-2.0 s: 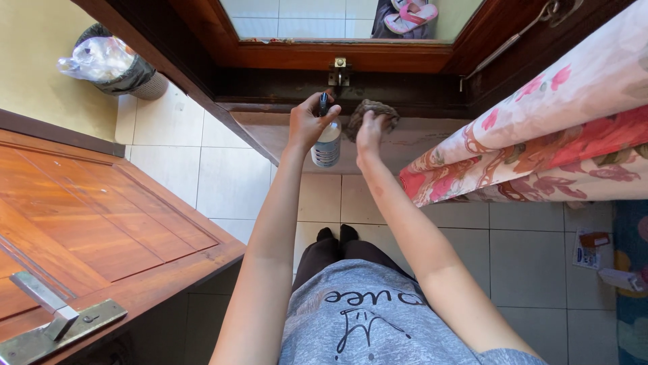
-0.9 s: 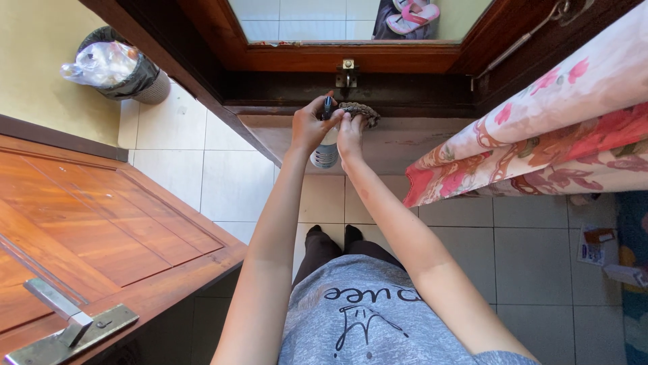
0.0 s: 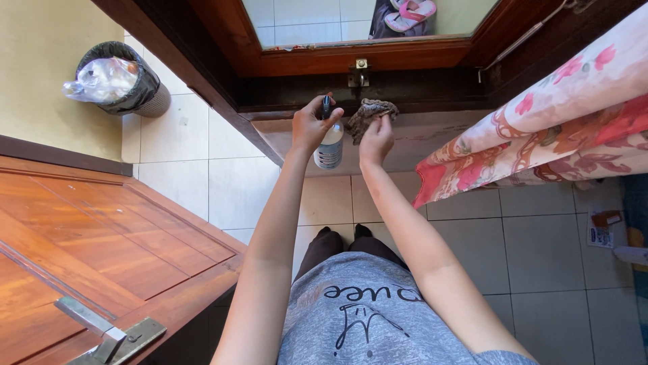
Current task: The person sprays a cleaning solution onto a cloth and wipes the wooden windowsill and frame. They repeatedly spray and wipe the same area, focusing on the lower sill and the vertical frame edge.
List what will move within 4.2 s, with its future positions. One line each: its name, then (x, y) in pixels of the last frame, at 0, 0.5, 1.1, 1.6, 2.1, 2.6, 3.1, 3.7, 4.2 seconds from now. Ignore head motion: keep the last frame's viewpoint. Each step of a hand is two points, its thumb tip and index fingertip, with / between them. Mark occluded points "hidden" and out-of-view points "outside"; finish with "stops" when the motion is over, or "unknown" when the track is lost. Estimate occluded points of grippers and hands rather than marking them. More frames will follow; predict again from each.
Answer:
clear spray bottle with black nozzle: (329, 142) (323, 141) (319, 143) (318, 143) (315, 143) (315, 142) (304, 144) stops
brown patterned cloth: (372, 114) (385, 90) (377, 95) (369, 88) (350, 105) (360, 100) (335, 92) stops
left hand: (341, 110)/(333, 103) (333, 107)/(326, 101) (328, 108)/(323, 103) (328, 109)/(323, 103) (325, 108)/(321, 102) (326, 109)/(320, 102) (313, 108)/(307, 101) stops
right hand: (378, 119)/(385, 111) (374, 105)/(387, 82) (371, 112)/(368, 90) (365, 100)/(368, 79) (352, 126)/(341, 101) (359, 120)/(355, 93) (333, 107)/(329, 83) (334, 118)/(329, 95) (337, 109)/(328, 84)

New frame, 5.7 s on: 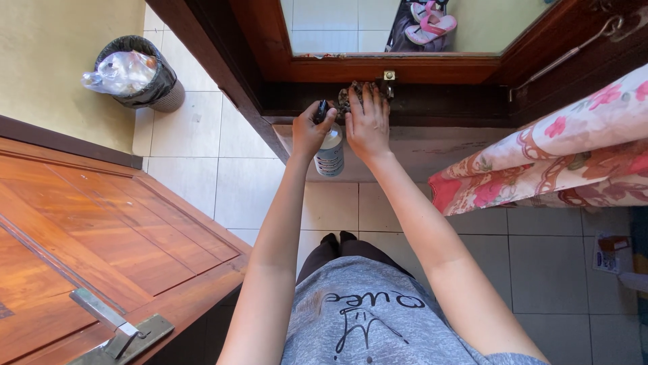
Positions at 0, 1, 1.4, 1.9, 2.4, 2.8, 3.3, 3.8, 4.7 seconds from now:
clear spray bottle with black nozzle: (330, 148) (311, 148) (302, 149) (298, 151) (290, 153) (286, 153) (285, 154) (282, 153) (278, 151)
brown patterned cloth: (354, 97) (343, 100) (336, 97) (325, 101) (338, 99) (298, 95) (335, 95) (289, 94) (315, 97)
left hand: (334, 111)/(332, 107) (301, 108)/(302, 109) (294, 112)/(295, 112) (287, 117)/(289, 112) (278, 122)/(278, 117) (274, 123)/(274, 118) (273, 126)/(274, 121) (270, 127)/(273, 117) (267, 132)/(264, 114)
right hand: (350, 112)/(350, 90) (349, 113)/(340, 94) (339, 108)/(331, 90) (332, 113)/(321, 99) (340, 110)/(334, 91) (292, 111)/(290, 91) (334, 110)/(331, 93) (288, 106)/(280, 89) (314, 112)/(306, 95)

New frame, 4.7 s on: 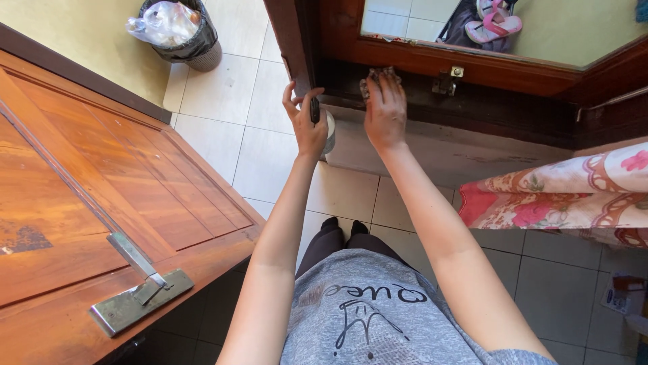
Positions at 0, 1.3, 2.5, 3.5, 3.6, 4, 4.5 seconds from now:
clear spray bottle with black nozzle: (328, 132) (310, 125) (309, 127) (313, 126) (311, 128) (313, 131) (314, 135)
brown patterned cloth: (377, 82) (333, 71) (334, 69) (332, 70) (334, 68) (338, 76) (342, 87)
left hand: (320, 110)/(322, 91) (302, 104)/(306, 89) (298, 109)/(306, 95) (302, 108)/(309, 95) (302, 109)/(308, 97) (304, 110)/(310, 101) (307, 112)/(313, 101)
right hand: (371, 98)/(368, 79) (330, 84)/(323, 71) (327, 90)/(325, 76) (329, 88)/(324, 66) (325, 92)/(326, 67) (328, 94)/(320, 80) (344, 103)/(328, 91)

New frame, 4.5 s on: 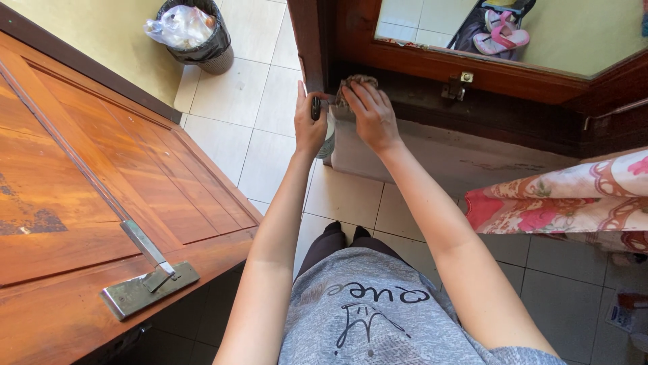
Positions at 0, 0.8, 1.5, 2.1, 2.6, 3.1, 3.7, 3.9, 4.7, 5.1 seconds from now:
clear spray bottle with black nozzle: (327, 132) (324, 131) (319, 131) (322, 135) (322, 134) (320, 133) (336, 140) (345, 138) (347, 154) (351, 155)
brown patterned cloth: (356, 86) (347, 90) (334, 89) (360, 99) (328, 92) (355, 101) (375, 113) (368, 118) hidden hidden
left hand: (321, 110)/(327, 99) (319, 110)/(320, 106) (313, 113)/(314, 106) (315, 116)/(317, 111) (315, 116)/(316, 111) (312, 116)/(314, 110) (330, 117)/(332, 112) (340, 117)/(342, 110) (345, 130)/(347, 124) (349, 130)/(352, 125)
right hand: (357, 102)/(342, 90) (347, 107)/(334, 99) (332, 104)/(317, 96) (362, 113)/(351, 108) (329, 110)/(317, 104) (354, 113)/(342, 104) (374, 125)/(365, 117) (379, 128)/(364, 120) (336, 165)/(344, 131) (334, 172)/(352, 134)

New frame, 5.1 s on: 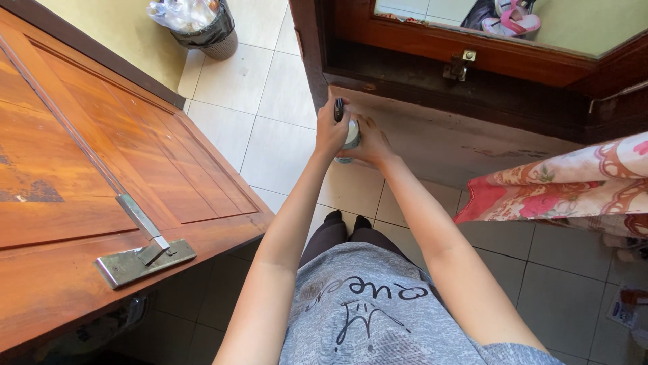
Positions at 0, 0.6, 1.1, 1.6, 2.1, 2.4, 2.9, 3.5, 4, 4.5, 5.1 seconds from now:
clear spray bottle with black nozzle: (349, 135) (346, 141) (347, 140) (357, 142) (370, 145) (377, 146) (386, 151) (399, 155) (411, 158) (426, 155) (434, 153)
left hand: (347, 109)/(350, 103) (351, 118)/(337, 107) (354, 110)/(338, 114) (372, 117)/(354, 113) (383, 121)/(366, 117) (391, 119)/(375, 118) (403, 124)/(386, 123) (420, 132)/(404, 125) (432, 134)/(417, 128) (449, 132)/(428, 129) (462, 129)/(440, 127)
right hand: (331, 152)/(350, 114) (333, 157)/(348, 133) (333, 156)/(348, 131) (343, 158)/(358, 132) (358, 161)/(371, 133) (366, 161)/(378, 134) (375, 166)/(388, 137) (387, 168)/(402, 140) (400, 171)/(413, 145) (413, 166)/(427, 142) (421, 166)/(438, 140)

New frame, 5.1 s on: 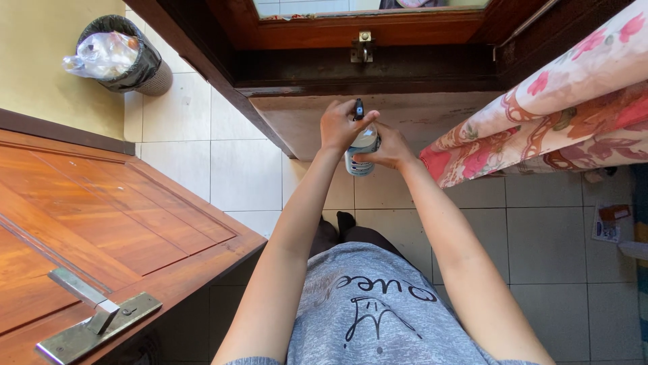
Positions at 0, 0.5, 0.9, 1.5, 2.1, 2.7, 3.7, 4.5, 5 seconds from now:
clear spray bottle with black nozzle: (361, 143) (391, 125) (411, 97) (421, 54) (418, 34) (413, 37) stops
brown patterned cloth: hidden hidden hidden hidden (433, 61) (427, 80) (367, 102) (343, 88) (324, 95)
left hand: (377, 115)/(358, 118) (373, 107)/(371, 95) (384, 103)/(381, 95) (389, 93)/(389, 76) (397, 102)/(403, 75) (375, 101)/(380, 80) (295, 113)/(289, 77) (274, 125)/(275, 75) (270, 121)/(274, 74)
right hand: (352, 159)/(363, 129) (376, 142)/(396, 116) (392, 115)/(425, 93) (398, 71)/(439, 33) (402, 59)/(435, 27) (427, 85)/(440, 59) (367, 105)/(384, 91) (341, 88)/(350, 85) (330, 99)/(329, 88)

